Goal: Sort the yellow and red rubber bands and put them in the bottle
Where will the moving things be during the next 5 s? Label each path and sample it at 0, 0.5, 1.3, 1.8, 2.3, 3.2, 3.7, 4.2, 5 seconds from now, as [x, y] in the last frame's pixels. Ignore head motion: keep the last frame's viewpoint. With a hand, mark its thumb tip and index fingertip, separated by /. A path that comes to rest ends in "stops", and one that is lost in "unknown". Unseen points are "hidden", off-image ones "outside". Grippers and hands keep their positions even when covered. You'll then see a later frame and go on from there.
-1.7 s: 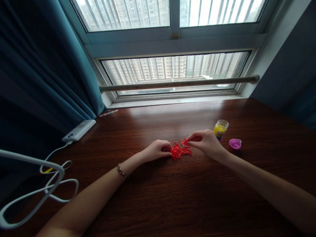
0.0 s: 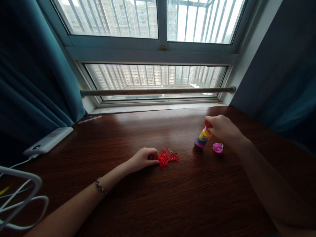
left hand: [160, 162]/[157, 161] [160, 162]/[157, 160] [160, 163]/[157, 160] [161, 161]/[159, 162] [160, 156]/[160, 157] [165, 157]/[165, 154] [164, 157]/[163, 157] [157, 160]/[155, 162] [158, 167]/[158, 170]
right hand: [210, 127]/[208, 128] [208, 126]/[203, 125] [210, 125]/[205, 123] [172, 156]/[174, 159] [167, 160]/[161, 153] [166, 157]/[165, 156] [165, 157]/[165, 155] [168, 156]/[166, 157] [169, 160]/[166, 161]

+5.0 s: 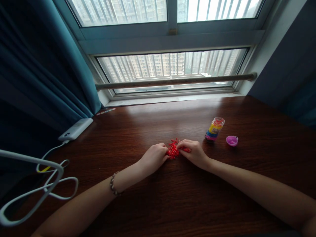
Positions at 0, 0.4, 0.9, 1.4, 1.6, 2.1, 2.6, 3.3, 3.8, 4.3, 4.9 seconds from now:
bunch of red rubber bands: hidden hidden [175, 148] [176, 149] [176, 149] [173, 135] [223, 120] [219, 124] [216, 125] stops
left hand: [170, 156]/[170, 158] [168, 154]/[169, 157] [178, 154]/[177, 152] [175, 149]/[176, 147] [176, 151]/[175, 150] [173, 136]/[171, 133] [222, 118]/[223, 120] [224, 133]/[220, 127] [222, 131]/[216, 129] [215, 121]/[214, 120] [176, 138]/[178, 137]
right hand: [180, 150]/[177, 151] [179, 150]/[177, 151] [176, 155]/[174, 149] [181, 150]/[176, 150] [181, 153]/[175, 152] [178, 150]/[176, 142] [177, 154]/[175, 151] [177, 153]/[175, 151] [177, 154]/[175, 151] [178, 151]/[176, 154] [182, 139]/[180, 139]

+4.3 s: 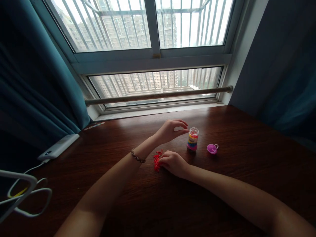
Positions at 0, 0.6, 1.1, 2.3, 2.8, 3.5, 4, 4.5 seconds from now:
bunch of red rubber bands: hidden [162, 150] [162, 149] [162, 151] [162, 152] [192, 124] [194, 132] [194, 134]
left hand: [188, 132]/[189, 131] [158, 150]/[160, 149] [159, 152]/[161, 149] [159, 153]/[162, 152] [160, 154]/[164, 152] [158, 151]/[159, 150] stops
right hand: [160, 164]/[159, 166] [163, 151]/[163, 151] [162, 151]/[162, 150] [161, 155]/[160, 149] [162, 154]/[161, 154] [191, 124]/[192, 124] [195, 130]/[191, 132] [196, 129]/[193, 132]

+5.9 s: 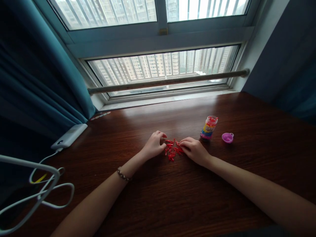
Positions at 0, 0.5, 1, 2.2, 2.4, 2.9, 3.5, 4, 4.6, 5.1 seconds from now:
bunch of red rubber bands: [168, 142] [170, 146] [174, 144] [178, 134] [185, 117] [212, 118] [211, 123] [214, 123] stops
left hand: [167, 143]/[168, 139] [169, 147]/[168, 147] [174, 147]/[174, 147] [177, 136]/[176, 135] [184, 121]/[183, 118] [209, 116]/[212, 119] [221, 119]/[216, 123] [225, 115]/[217, 121] [218, 116]/[219, 118] [219, 117]/[217, 118]
right hand: [182, 147]/[178, 148] [182, 147]/[178, 148] [181, 145]/[176, 140] [182, 141]/[181, 135] [178, 152]/[180, 144] [180, 149]/[180, 147] stops

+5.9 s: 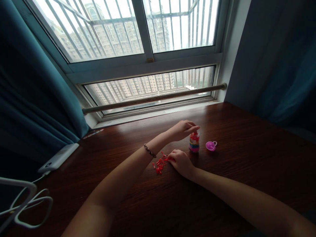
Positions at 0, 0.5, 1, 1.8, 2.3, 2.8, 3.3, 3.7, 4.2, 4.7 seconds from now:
bunch of red rubber bands: hidden [167, 157] [167, 155] [195, 133] [198, 134] [195, 133] stops
left hand: [200, 128]/[198, 135] [180, 129]/[183, 131] [151, 144]/[155, 150] [154, 146]/[157, 152] [156, 148]/[158, 153] [156, 148]/[158, 154] [156, 148]/[158, 154] [156, 148]/[158, 154] [156, 148]/[158, 154] [156, 159]/[153, 159]
right hand: [169, 159]/[168, 161] [171, 159]/[169, 160] [167, 154]/[168, 154] [195, 131]/[193, 131] [196, 130]/[192, 128] [195, 129]/[190, 129] [197, 137]/[189, 134] [197, 138]/[191, 136] [195, 133]/[190, 134] [165, 157]/[165, 158]

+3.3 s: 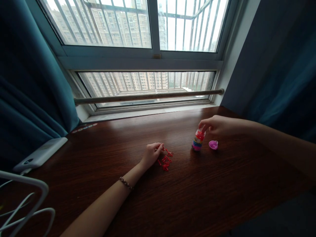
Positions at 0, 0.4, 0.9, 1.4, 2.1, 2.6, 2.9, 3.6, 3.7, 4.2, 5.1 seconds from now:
bunch of red rubber bands: [166, 164] [166, 164] [166, 164] [166, 164] [166, 164] [167, 162] [168, 161] [172, 147] [171, 148] [169, 150] [172, 150]
bunch of red rubber bands: hidden hidden hidden hidden hidden hidden [163, 157] [162, 151] [164, 151] [165, 151] [167, 152]
left hand: [163, 145]/[164, 151] [163, 145]/[164, 151] [164, 145]/[164, 151] [162, 156]/[158, 156] [163, 154]/[164, 156] [164, 154]/[161, 155] [166, 159]/[164, 160] [161, 152]/[162, 154] [162, 151]/[163, 154] [167, 154]/[166, 154] [167, 153]/[167, 154]
right hand: [209, 134]/[200, 131] [207, 136]/[200, 133] [205, 131]/[200, 131] [172, 153]/[172, 154] [171, 157]/[171, 158] [164, 168]/[167, 161] [170, 165]/[169, 165] [171, 150]/[171, 150] [169, 150]/[169, 150] [169, 151]/[167, 151] [172, 152]/[171, 151]

